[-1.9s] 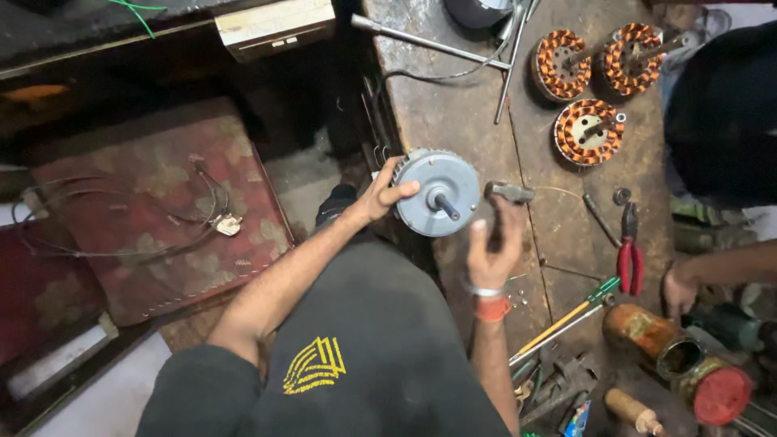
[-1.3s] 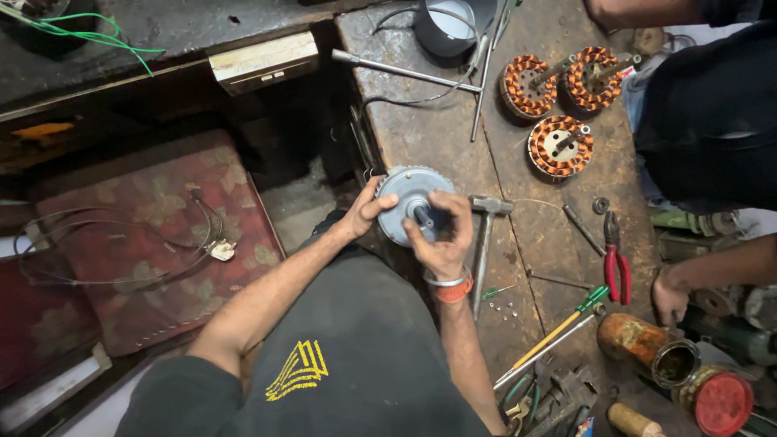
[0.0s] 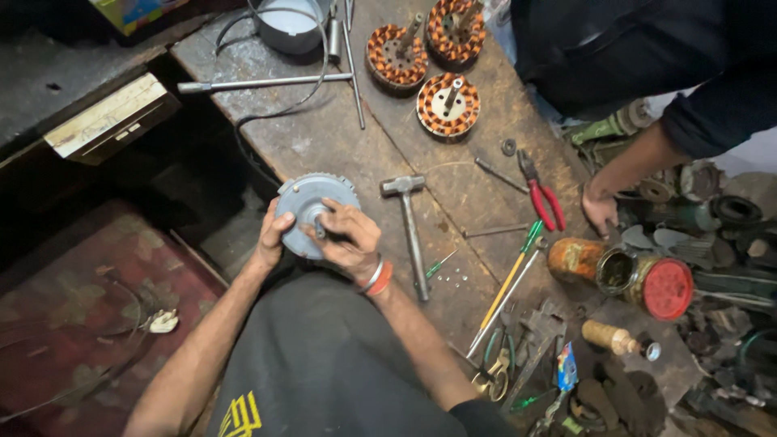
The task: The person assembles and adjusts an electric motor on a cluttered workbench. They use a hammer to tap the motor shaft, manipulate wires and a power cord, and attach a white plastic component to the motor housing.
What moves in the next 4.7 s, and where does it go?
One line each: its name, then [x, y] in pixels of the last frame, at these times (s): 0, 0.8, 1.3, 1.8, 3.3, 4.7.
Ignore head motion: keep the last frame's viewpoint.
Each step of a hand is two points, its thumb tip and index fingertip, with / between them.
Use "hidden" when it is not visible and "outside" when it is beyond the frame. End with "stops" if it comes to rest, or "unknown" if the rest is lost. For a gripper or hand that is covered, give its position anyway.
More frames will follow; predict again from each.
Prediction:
left hand: [287, 215]/[295, 193] [289, 218]/[293, 195] [291, 217]/[292, 196] [303, 219]/[293, 194] [305, 210]/[288, 191] [295, 208]/[287, 192]
right hand: [306, 226]/[322, 216] [316, 226]/[313, 212] [314, 219]/[326, 214] [393, 214]/[408, 204] [388, 211]/[401, 199] [310, 220]/[313, 205]

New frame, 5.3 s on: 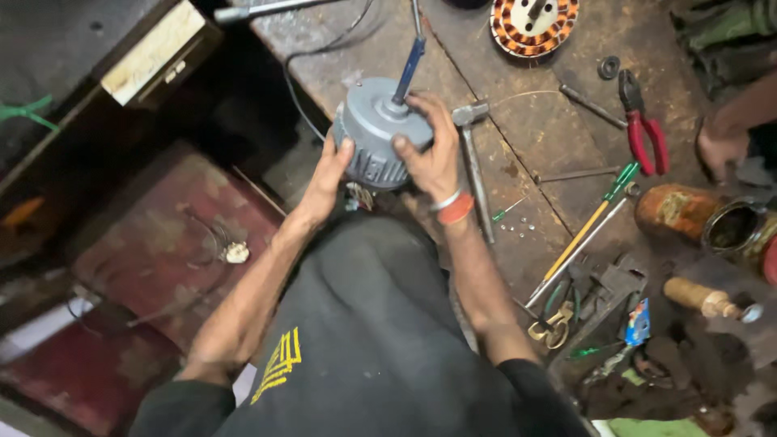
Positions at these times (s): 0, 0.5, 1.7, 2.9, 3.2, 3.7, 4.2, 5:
grey electric motor: [379, 134] [414, 125] [473, 127] [466, 125] [463, 126] [466, 128] [459, 137] [439, 119]
slim T-handle socket wrench: [575, 252] [575, 252] [502, 298] [448, 234] [448, 230] [449, 231] [447, 253] [401, 247]
left hand: [345, 142]/[348, 114] [411, 171]/[370, 104] [451, 174]/[471, 80] [445, 171]/[473, 75] [444, 173]/[475, 79] [449, 177]/[469, 79] [443, 181]/[460, 91] [410, 159]/[423, 53]
right hand: [388, 141]/[410, 100] [452, 85]/[462, 76] [508, 356]/[500, 323] [460, 300]/[471, 291] [461, 299]/[468, 286] [463, 297]/[471, 287] [459, 309]/[468, 310] [415, 309]/[426, 310]

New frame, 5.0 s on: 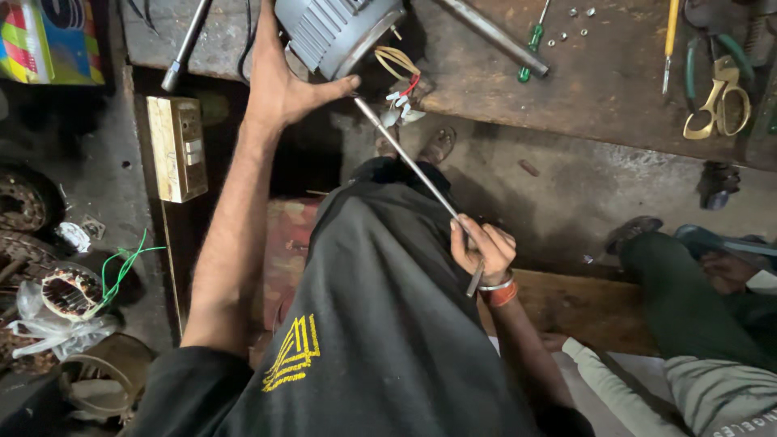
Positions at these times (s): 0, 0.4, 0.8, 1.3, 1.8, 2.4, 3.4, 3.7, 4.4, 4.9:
grey electric motor: [336, 29] [337, 28] [337, 27] [334, 26] [344, 22] [344, 23] [322, 13] [313, 11] [329, 12] [335, 20]
slim T-handle socket wrench: [415, 169] [408, 166] [408, 161] [417, 149] [422, 153] [423, 169] [446, 126] [443, 123] [451, 117] [453, 125]
left hand: [347, 86]/outside [352, 80]/outside [347, 82]/outside [357, 72]/outside [359, 70]/outside [316, 40]/[296, 1] outside outside outside outside
right hand: [457, 219]/[463, 214] [452, 215]/[458, 211] [449, 210]/[455, 206] [468, 193]/[467, 182] [468, 192]/[468, 181] [477, 212]/[483, 205] [478, 167]/[485, 161] [479, 168]/[486, 162] [493, 162]/[487, 144] [487, 165]/[488, 151]

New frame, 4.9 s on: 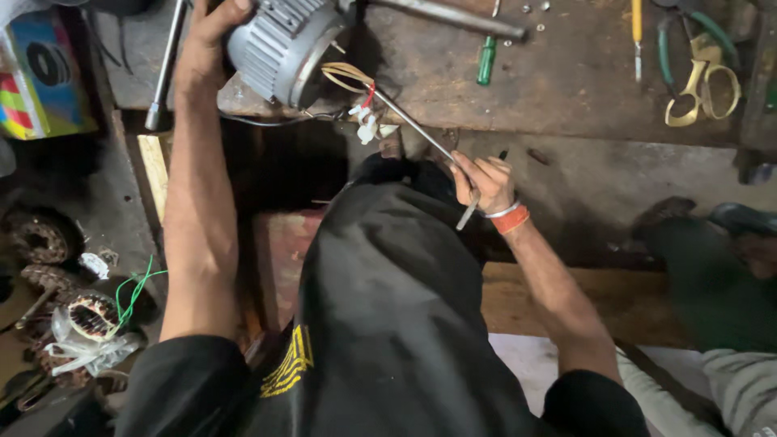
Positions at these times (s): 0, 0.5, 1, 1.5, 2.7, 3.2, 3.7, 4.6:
grey electric motor: [284, 49] [290, 53] [283, 39] [303, 43] [131, 51] [139, 81] [221, 88] [111, 82]
steel hammer: [425, 8] [425, 8] [425, 8] [425, 8] outside outside outside outside
slim T-handle socket wrench: [420, 130] [424, 142] [513, 127] outside outside stops
dark power cord with white connector: [249, 120] [249, 120] [249, 120] [249, 120] [249, 120] [249, 120] [249, 120] [250, 35]
left hand: [237, 9]/outside [246, 12]/outside outside outside [266, 6]/[288, 60] [279, 57]/[246, 32] unknown
right hand: [457, 166]/[455, 153] [456, 170]/[458, 159] [543, 193]/[553, 187] [615, 129]/[648, 61] outside outside [316, 127]/[309, 7] [240, 57]/[233, 26]

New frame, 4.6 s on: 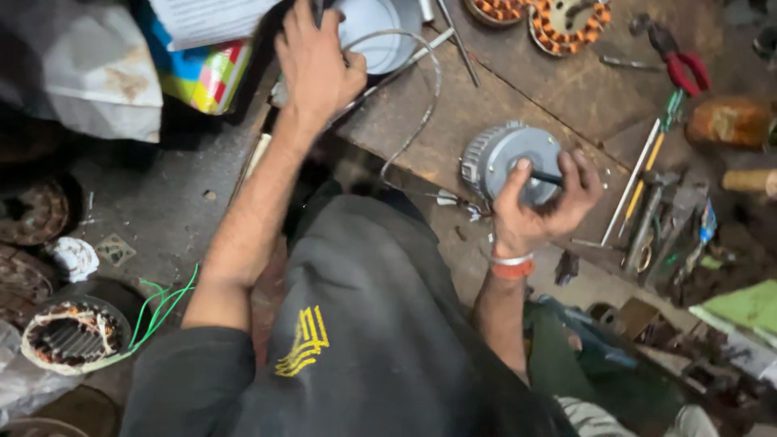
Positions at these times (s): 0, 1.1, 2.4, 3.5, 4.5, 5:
grey electric motor: [515, 165] [559, 179] [559, 179] [512, 197] [567, 153] [563, 152]
dark power cord with white connector: [435, 97] [411, 143] [366, 139] [382, 215] [423, 119] [416, 127]
left hand: [355, 54]/[340, 24] [353, 40]/outside [339, 115]/[377, 96] [294, 306]/[304, 303] [455, 170]/[449, 161] [455, 157]/[453, 165]
right hand: [526, 167]/[563, 160] [378, 40]/[389, 32] [402, 162]/[409, 162] [493, 180]/[521, 148] [597, 127]/[617, 132] [528, 182]/[538, 181]

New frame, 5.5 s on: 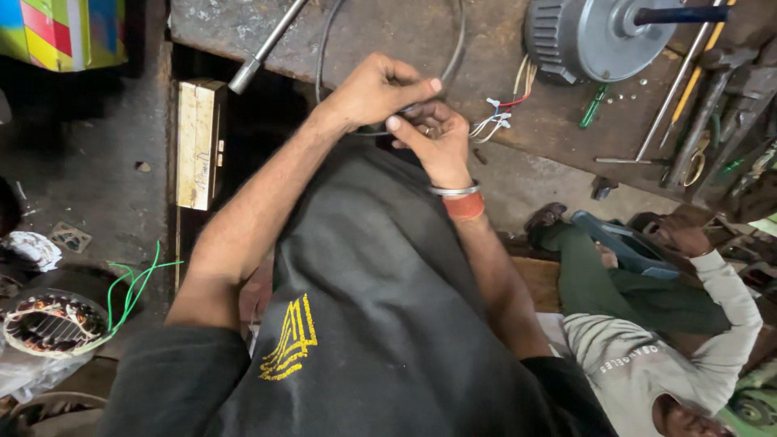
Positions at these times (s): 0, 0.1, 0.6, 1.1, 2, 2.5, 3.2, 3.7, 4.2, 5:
dark power cord with white connector: [388, 49] [395, 48] [406, 50] [395, 50] [390, 52] [393, 48] [380, 41] [415, 36] [445, 10] [421, 25]
left hand: [435, 85]/[426, 103] [434, 87]/[423, 107] [415, 133]/[424, 116] [408, 131]/[417, 118] [421, 128]/[426, 115] [423, 114]/[415, 99] [378, 85]/[373, 77] [436, 87]/[427, 76] [449, 82]/[442, 73] [426, 102]/[423, 76]
right hand: [400, 122]/[405, 114] [398, 117]/[404, 112] [436, 126]/[436, 119] [432, 124]/[432, 119] [420, 129]/[430, 128] [428, 125]/[436, 116] [425, 99]/[423, 89] [435, 108]/[434, 92] [728, 148]/[745, 145] unknown

